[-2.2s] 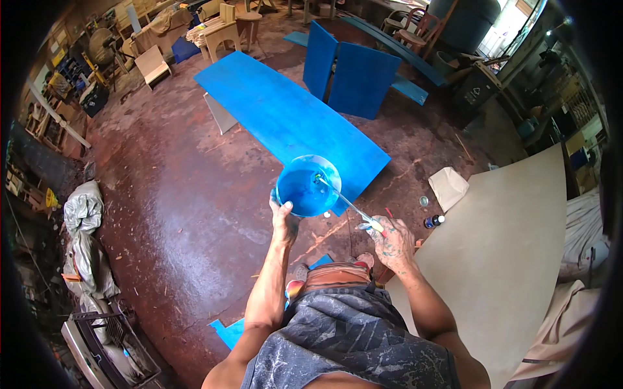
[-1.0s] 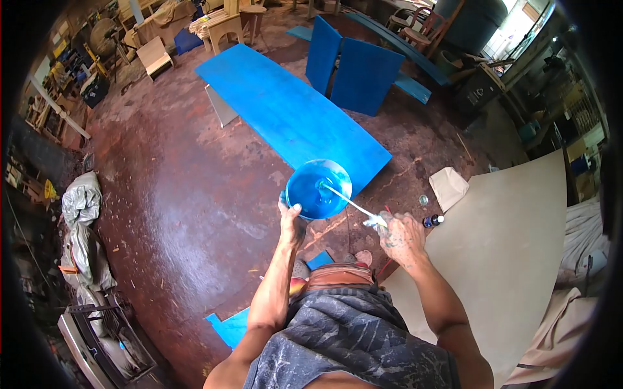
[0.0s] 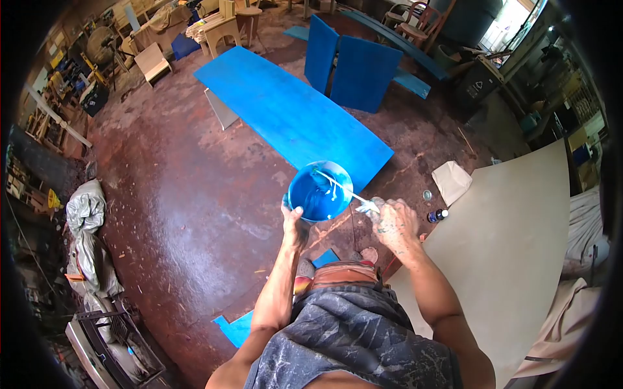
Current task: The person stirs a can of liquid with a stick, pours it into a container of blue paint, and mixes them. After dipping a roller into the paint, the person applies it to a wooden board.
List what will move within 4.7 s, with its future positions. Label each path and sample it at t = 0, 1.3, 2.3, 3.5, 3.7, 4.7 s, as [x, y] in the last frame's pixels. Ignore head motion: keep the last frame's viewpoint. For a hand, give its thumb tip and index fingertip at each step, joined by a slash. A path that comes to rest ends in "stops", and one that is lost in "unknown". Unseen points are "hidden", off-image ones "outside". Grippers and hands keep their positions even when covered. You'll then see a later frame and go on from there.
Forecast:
plastic container of blue paint: [320, 192] [320, 185] [321, 184] [324, 187] [325, 187] [371, 175]
small paint roller: [351, 194] [374, 185] [376, 186] [375, 192] [374, 192] [405, 177]
left hand: [300, 208]/[289, 190] [298, 202]/[294, 182] [301, 200]/[293, 181] [303, 205]/[294, 185] [307, 206]/[294, 186] [364, 193]/[346, 174]
right hand: [375, 221]/[377, 209] [391, 221]/[389, 211] [403, 223]/[407, 204] [406, 224]/[408, 205] [405, 222]/[406, 204] [433, 190]/[433, 183]

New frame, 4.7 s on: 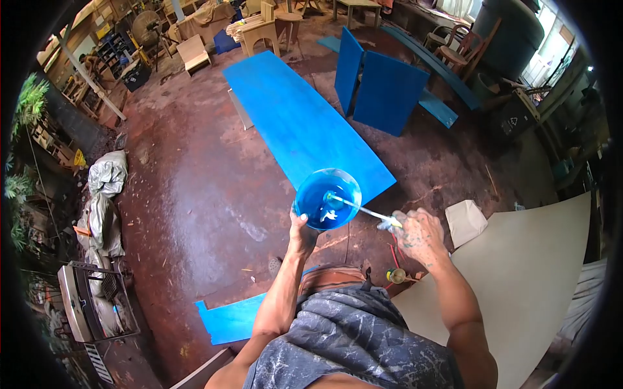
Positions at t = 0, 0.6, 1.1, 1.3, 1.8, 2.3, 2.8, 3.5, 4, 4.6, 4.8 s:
plastic container of blue paint: [327, 199] [334, 197] [341, 199] [345, 202] [342, 199] [339, 194] stops
small paint roller: [364, 209] [367, 216] [375, 215] [362, 210] [364, 207] [396, 183] [404, 182] stops
left hand: [306, 217]/[306, 194] [312, 213]/[312, 192] [320, 215]/[319, 194] [322, 215]/[324, 194] [321, 214]/[317, 194] [318, 208]/[317, 189] stops
right hand: [395, 230]/[398, 222] [396, 237]/[399, 228] [404, 238]/[407, 230] [391, 234]/[393, 223] [392, 234]/[394, 218] [429, 226]/[433, 203] [439, 228]/[444, 204] stops

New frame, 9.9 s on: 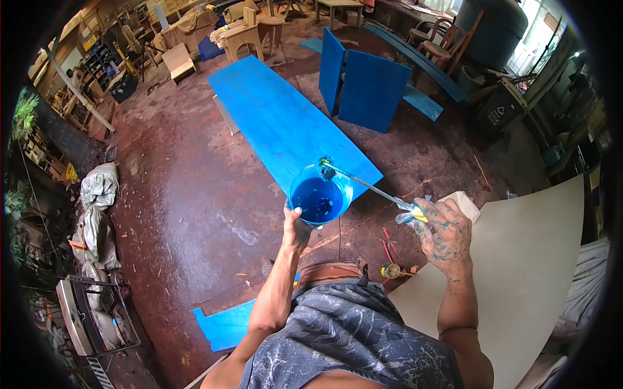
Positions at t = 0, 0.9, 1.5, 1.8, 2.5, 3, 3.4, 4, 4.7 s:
plastic container of blue paint: [320, 194] [320, 195] [324, 197] [327, 204] [323, 203] [320, 199] [323, 205] [321, 209] [318, 208]
small paint roller: [374, 188] [372, 189] [358, 215] [346, 206] [360, 208] [358, 202] [344, 205] [347, 206] [348, 227]
left hand: [298, 209]/[297, 190] [299, 209]/[297, 191] [302, 213]/[300, 192] [306, 219]/[303, 196] [301, 218]/[300, 196] [298, 215]/[298, 194] [300, 220]/[301, 198] [297, 223]/[302, 201] [294, 221]/[298, 201]
right hand: [416, 225]/[418, 199] [416, 226]/[417, 199] [390, 234]/[390, 218] [378, 228]/[378, 213] [388, 233]/[390, 222] [386, 228]/[388, 217] [374, 229]/[377, 217] [377, 231]/[379, 218] [382, 244]/[384, 235]

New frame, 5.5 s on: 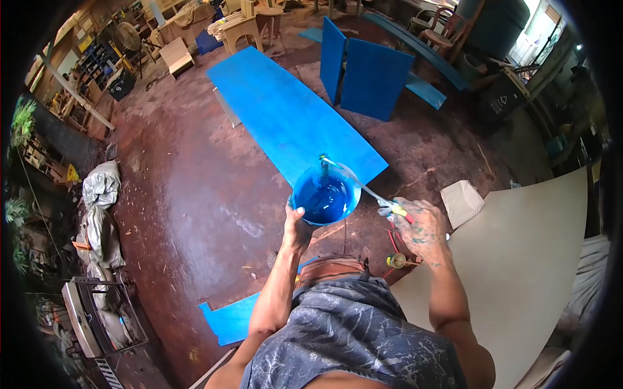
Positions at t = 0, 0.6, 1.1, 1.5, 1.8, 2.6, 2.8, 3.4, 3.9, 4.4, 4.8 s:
small paint roller: [364, 187] [384, 175] [383, 174] [383, 174] [381, 177] [372, 185] [373, 186] [369, 189] [361, 189] [357, 195] [356, 196]
right hand: [395, 218]/[397, 200] [424, 219]/[429, 193] [430, 218]/[432, 190] [430, 216]/[431, 188] [429, 218]/[431, 189] [422, 217]/[424, 191] [422, 217]/[423, 191] [416, 218]/[414, 194] [395, 219]/[394, 201] [389, 222]/[389, 204] [391, 225]/[391, 207]

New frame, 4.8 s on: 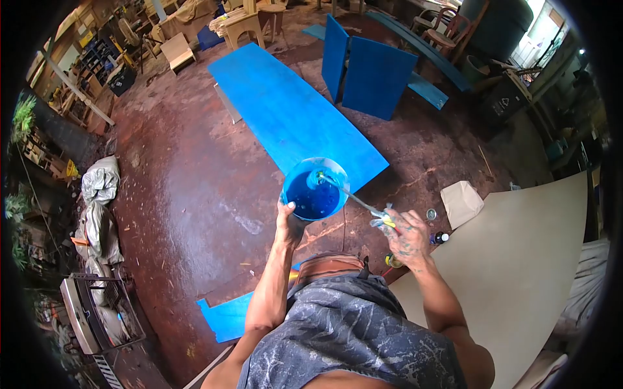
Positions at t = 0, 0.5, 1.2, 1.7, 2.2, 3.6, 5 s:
small paint roller: [355, 198] [358, 202] [356, 201] [344, 197] [341, 198] [350, 218] [382, 189]
right hand: [390, 228]/[390, 210] [382, 231]/[386, 214] [386, 228]/[387, 211] [374, 222]/[373, 207] [371, 221]/[371, 208] [384, 237]/[383, 227] [415, 230]/[418, 206]

